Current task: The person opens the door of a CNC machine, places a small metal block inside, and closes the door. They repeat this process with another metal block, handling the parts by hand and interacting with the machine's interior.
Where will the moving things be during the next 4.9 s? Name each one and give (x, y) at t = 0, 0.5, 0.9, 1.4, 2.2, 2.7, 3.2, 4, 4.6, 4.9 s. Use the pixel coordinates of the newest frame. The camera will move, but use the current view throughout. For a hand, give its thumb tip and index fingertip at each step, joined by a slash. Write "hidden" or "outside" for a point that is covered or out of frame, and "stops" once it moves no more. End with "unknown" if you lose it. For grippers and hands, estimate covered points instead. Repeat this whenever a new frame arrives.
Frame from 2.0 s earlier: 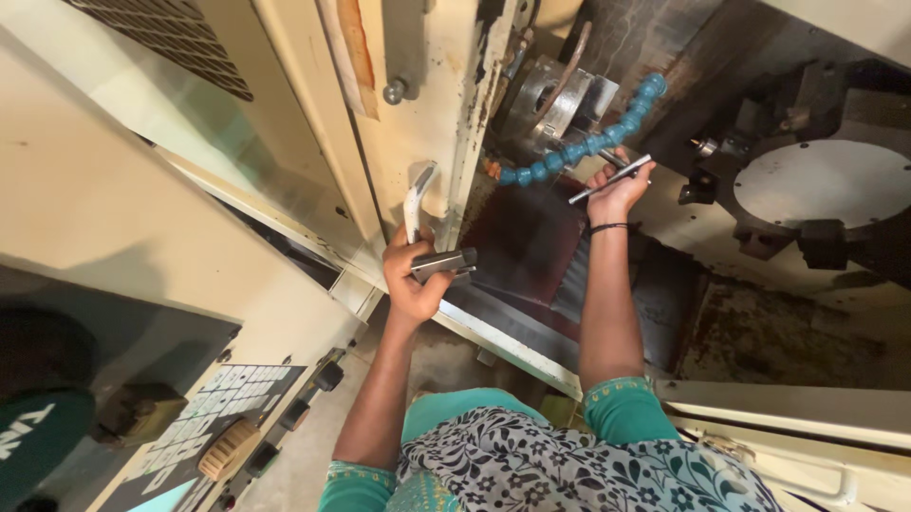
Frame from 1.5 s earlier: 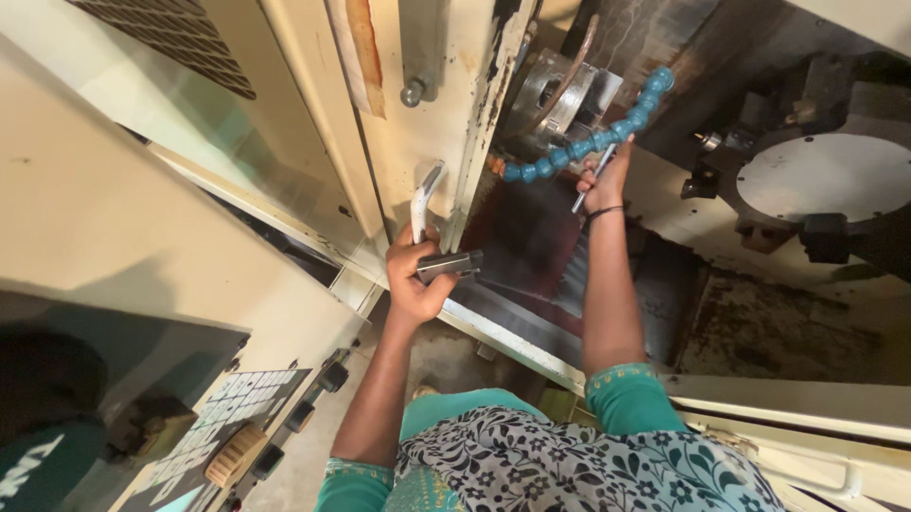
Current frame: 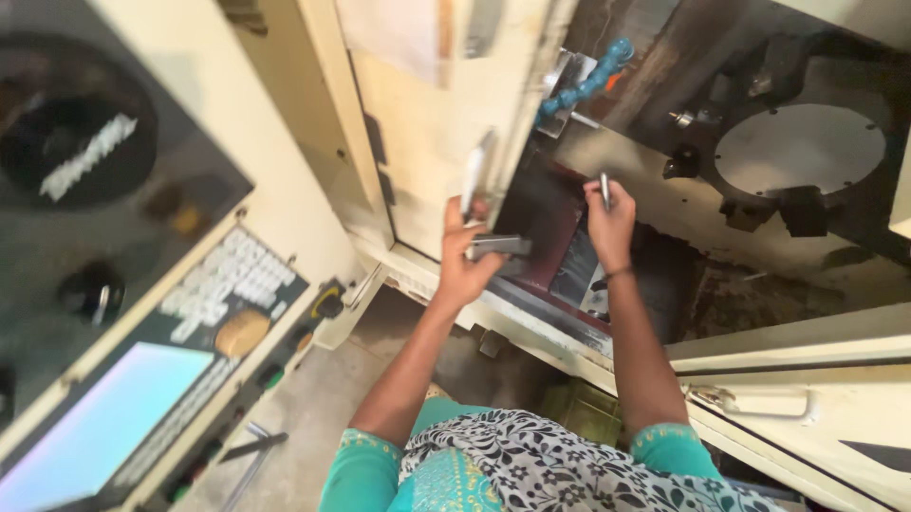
cream sliding machine door: (420, 107) (524, 162) (480, 145) (480, 145) (592, 189) (623, 198) (653, 225) stops
flat metal snap gauge: (498, 247) (401, 391) (327, 490) (496, 392) (782, 390) (802, 393) (728, 383) (542, 396) (516, 400) (540, 420)
machined steel rod: (605, 191) (589, 289) (302, 364) (462, 386) (672, 415) (721, 447) (719, 418) (581, 366) (552, 411) (560, 436)
left hand: (502, 255)/(501, 241) (408, 392)/(406, 376) (335, 489)/(332, 481) (504, 395)/(505, 379) (782, 397)/(777, 377) (796, 402)/(792, 371) (725, 390)/(711, 360) (525, 370)/(542, 378) (508, 354)/(520, 397) (531, 376)/(545, 420)
right hand: (589, 184)/(586, 181) (554, 276)/(560, 278) (305, 365)/(266, 344) (464, 313)/(463, 302) (666, 425)/(673, 405) (716, 452)/(724, 443) (714, 427)/(728, 421) (580, 389)/(581, 380) (551, 422)/(556, 403) (570, 444)/(568, 431)

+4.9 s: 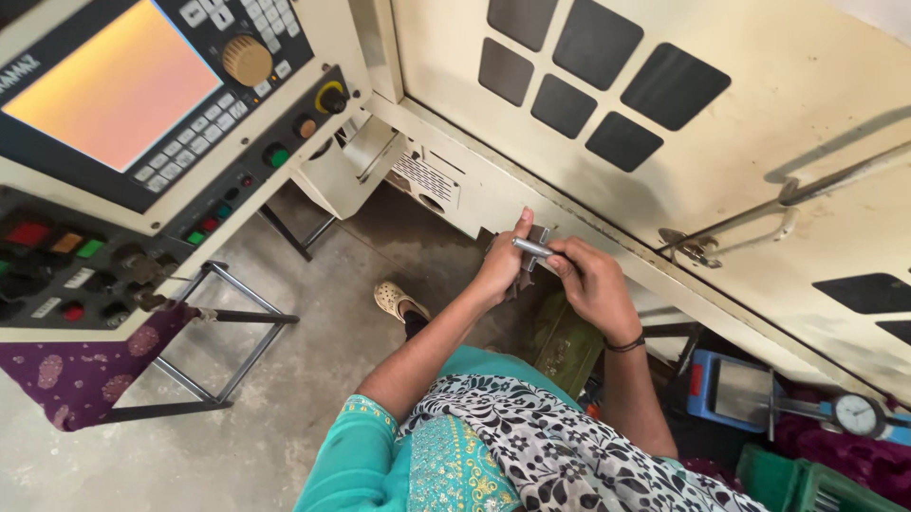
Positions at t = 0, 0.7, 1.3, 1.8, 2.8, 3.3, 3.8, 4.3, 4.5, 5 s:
flat metal snap gauge: (528, 256) (567, 282) (560, 248) (574, 250) (683, 432) (687, 508) outside (694, 509) (686, 464) (696, 496)
machined steel rod: (541, 252) (580, 274) (584, 268) (570, 267) (638, 432) (642, 494) outside outside outside outside
left hand: (524, 212)/(533, 258) (569, 247)/(578, 279) (556, 214)/(570, 239) (566, 215)/(579, 238) (711, 414)/(680, 433) (725, 504)/(683, 505) outside/(688, 511) (732, 507)/(694, 507) (725, 458)/(687, 458) (723, 491)/(700, 493)
right hand: (549, 258)/(549, 249) (575, 280)/(578, 289) (585, 282)/(596, 267) (582, 277)/(589, 274) (635, 431)/(636, 444) (641, 494)/(651, 483) outside/(650, 503) outside outside outside

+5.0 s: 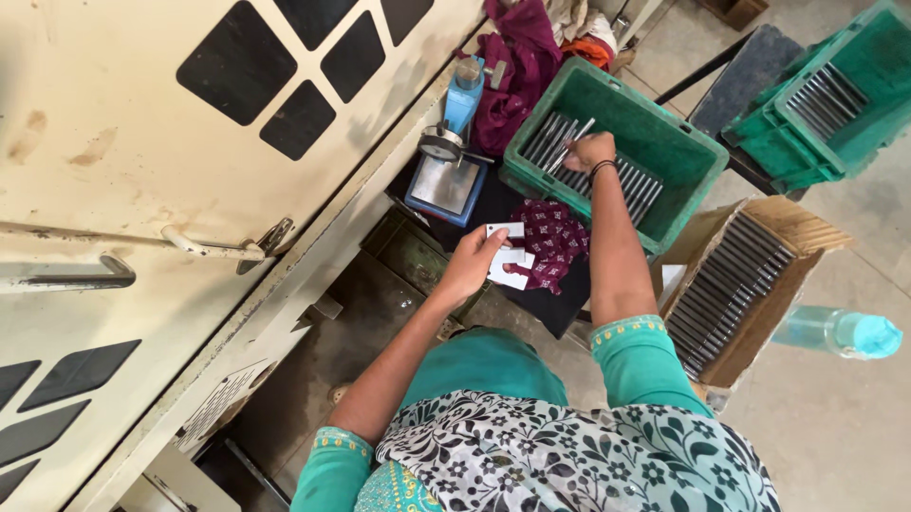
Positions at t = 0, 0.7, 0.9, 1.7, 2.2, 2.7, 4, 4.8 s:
flat metal snap gauge: (508, 253) (492, 249) (497, 250) (478, 268) (486, 289) (482, 280) (501, 267) (577, 301)
left hand: (503, 231)/(508, 244) (485, 227)/(492, 241) (489, 227)/(496, 241) (468, 243)/(478, 259) (479, 265)/(487, 280) (474, 252)/(483, 271) (493, 233)/(500, 257) (580, 304)/(580, 292)
right hand: (554, 130)/(564, 140) (542, 212)/(537, 206) (513, 260)/(519, 243) (518, 219)/(529, 213) (532, 257)/(520, 224) (542, 215)/(526, 209) (529, 232)/(523, 222) (717, 278)/(733, 249)

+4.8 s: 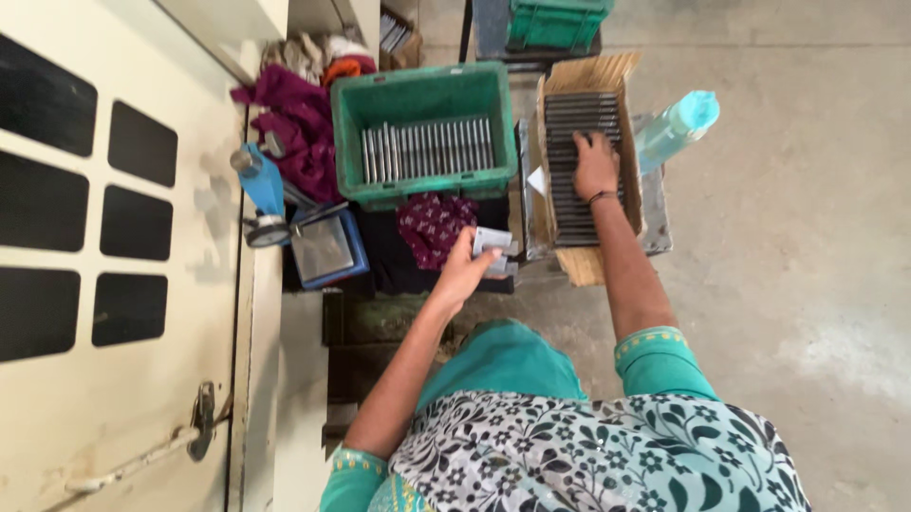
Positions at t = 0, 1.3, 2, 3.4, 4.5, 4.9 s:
flat metal snap gauge: (494, 250) (509, 319) (449, 297) outside outside outside
steel rod blank: (584, 138) (598, 335) (520, 303) outside outside (287, 490)
left hand: (498, 251)/(491, 242) (502, 279)/(519, 300) (435, 298)/(446, 276) outside outside outside
right hand: (580, 149)/(571, 120) (599, 313)/(569, 324) (499, 288)/(495, 303) outside outside (274, 501)/outside

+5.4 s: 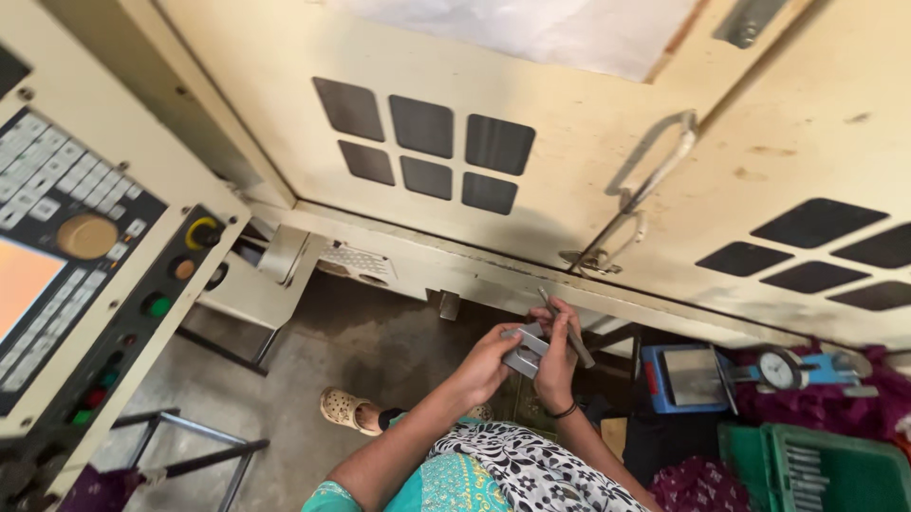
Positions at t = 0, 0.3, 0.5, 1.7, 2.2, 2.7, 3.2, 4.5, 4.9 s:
flat metal snap gauge: (524, 351) (528, 351) (517, 329) (561, 344) (607, 239) (647, 218) (639, 242) (651, 239) (646, 238)
steel rod blank: (567, 327) (572, 330) (548, 319) (611, 340) (673, 291) (629, 261) (624, 263) hidden hidden
left hand: (516, 334)/(524, 328) (518, 331)/(527, 329) (504, 310)/(514, 310) (561, 341)/(567, 340) (627, 230)/(624, 211) (674, 218)/(662, 210) (670, 234)/(632, 228) stops
right hand: (564, 316)/(551, 301) (570, 318)/(559, 302) (545, 312)/(544, 292) (618, 331)/(601, 313) (686, 277)/(656, 260) (627, 238)/(620, 222) (608, 238)/(628, 215) (607, 233)/(599, 229) (602, 234)/(594, 234)

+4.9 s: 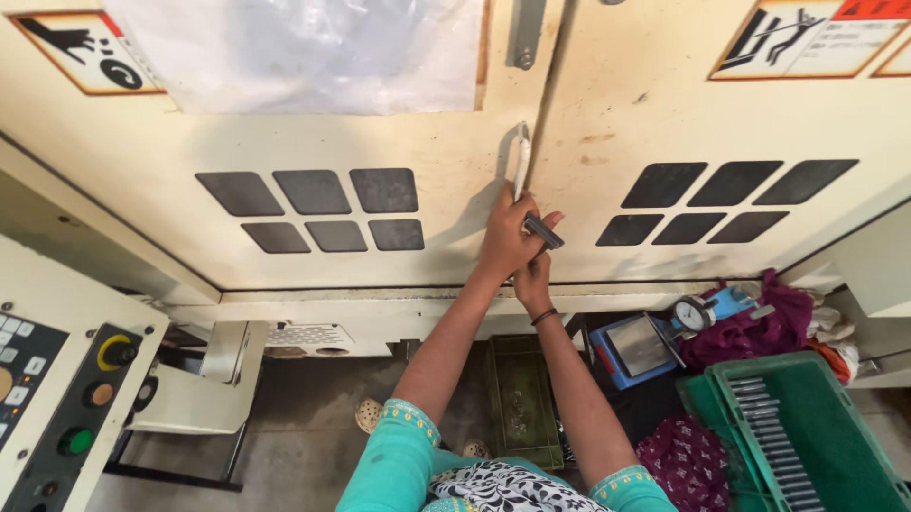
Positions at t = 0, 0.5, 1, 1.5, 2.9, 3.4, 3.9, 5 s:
right hand: (512, 240)/(506, 242) (514, 237)/(506, 243) (514, 235)/(511, 227) (515, 232)/(511, 226) (512, 234)/(508, 225) (511, 234)/(503, 236) (511, 234)/(504, 229) (513, 229)/(512, 211)

